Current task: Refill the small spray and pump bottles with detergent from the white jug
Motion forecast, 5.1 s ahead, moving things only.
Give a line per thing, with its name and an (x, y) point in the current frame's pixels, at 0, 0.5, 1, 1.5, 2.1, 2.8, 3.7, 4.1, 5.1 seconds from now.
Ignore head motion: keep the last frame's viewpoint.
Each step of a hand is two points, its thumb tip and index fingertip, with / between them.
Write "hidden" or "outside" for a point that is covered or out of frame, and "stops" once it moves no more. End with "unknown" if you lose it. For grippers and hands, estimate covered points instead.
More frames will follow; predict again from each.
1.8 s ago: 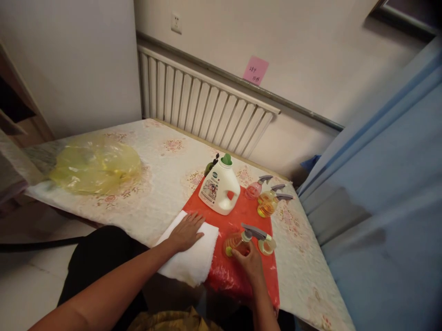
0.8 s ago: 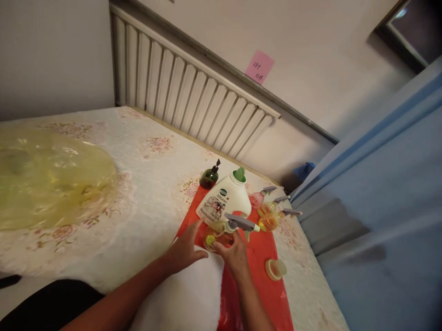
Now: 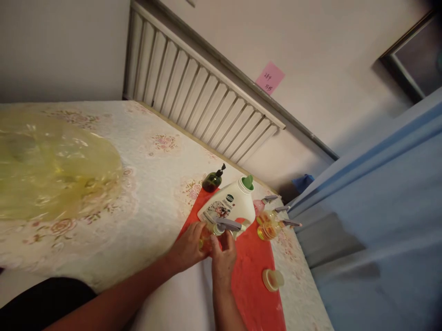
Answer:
grey trigger spray head with tube: (227, 225) (229, 232) (225, 228) (225, 227) (261, 220) (288, 229) (246, 250) (237, 254) (237, 254)
white detergent jug with green spout: (230, 207) (230, 207) (230, 207) (230, 207) (230, 207) (230, 207) (230, 207) (230, 207) (229, 195)
left hand: (210, 244)/(209, 225) (212, 250)/(213, 229) (212, 250)/(212, 228) (211, 250)/(212, 228) (207, 253)/(212, 227) stops
right hand: (214, 235)/(220, 227) (218, 235)/(220, 227) (216, 238)/(223, 226) (223, 237)/(227, 226) (255, 230)/(265, 219) (281, 238)/(291, 233) unknown

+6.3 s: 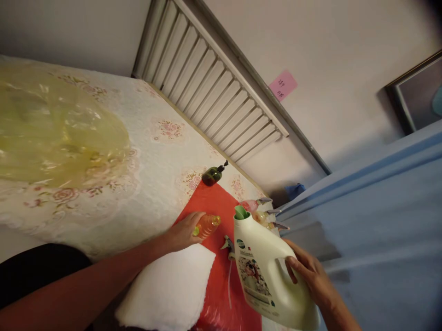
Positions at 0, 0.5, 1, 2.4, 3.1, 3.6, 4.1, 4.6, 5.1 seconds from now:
white detergent jug with green spout: (271, 272) (272, 278) (276, 279) (280, 272) stops
right hand: (287, 254)/(277, 240) (283, 259)/(272, 242) (282, 257)/(271, 241) (282, 248)/(271, 233) stops

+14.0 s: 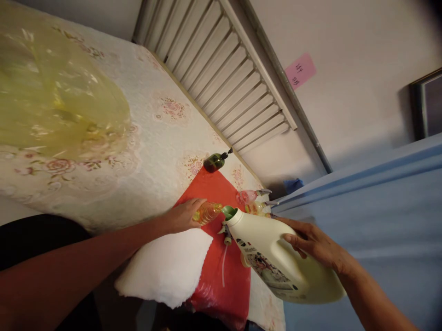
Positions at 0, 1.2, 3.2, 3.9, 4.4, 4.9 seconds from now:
clear yellow ribbed spray bottle: (207, 213) (206, 213) (203, 211) (202, 211) (204, 205) (228, 239)
grey trigger spray head with tube: (226, 234) (226, 234) (226, 234) (233, 229) (234, 233) (260, 243)
white detergent jug with green spout: (280, 257) (280, 257) hidden (226, 182) stops
left hand: (204, 223)/(208, 202) (205, 224)/(209, 202) (197, 221)/(208, 200) (198, 220)/(205, 197) (206, 215)/(205, 193) (229, 253)/(232, 224)

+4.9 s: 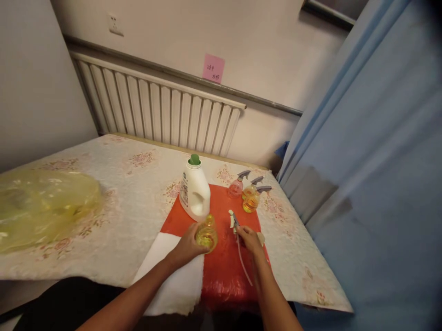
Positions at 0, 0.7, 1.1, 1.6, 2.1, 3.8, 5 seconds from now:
clear yellow ribbed spray bottle: (206, 235) (221, 248) (220, 248) (220, 249) (219, 250) (220, 249) (229, 248)
grey trigger spray head with tube: (234, 223) (277, 222) (252, 229) (231, 237) (226, 236) (230, 232) (241, 226)
left hand: (209, 247)/(207, 221) (222, 261)/(221, 237) unknown
right hand: (236, 225)/(236, 234) (264, 220)/(266, 214) (245, 230)/(246, 221) (230, 242)/(225, 235) (223, 240)/(228, 237) (220, 246)/(224, 235) (228, 252)/(233, 236)

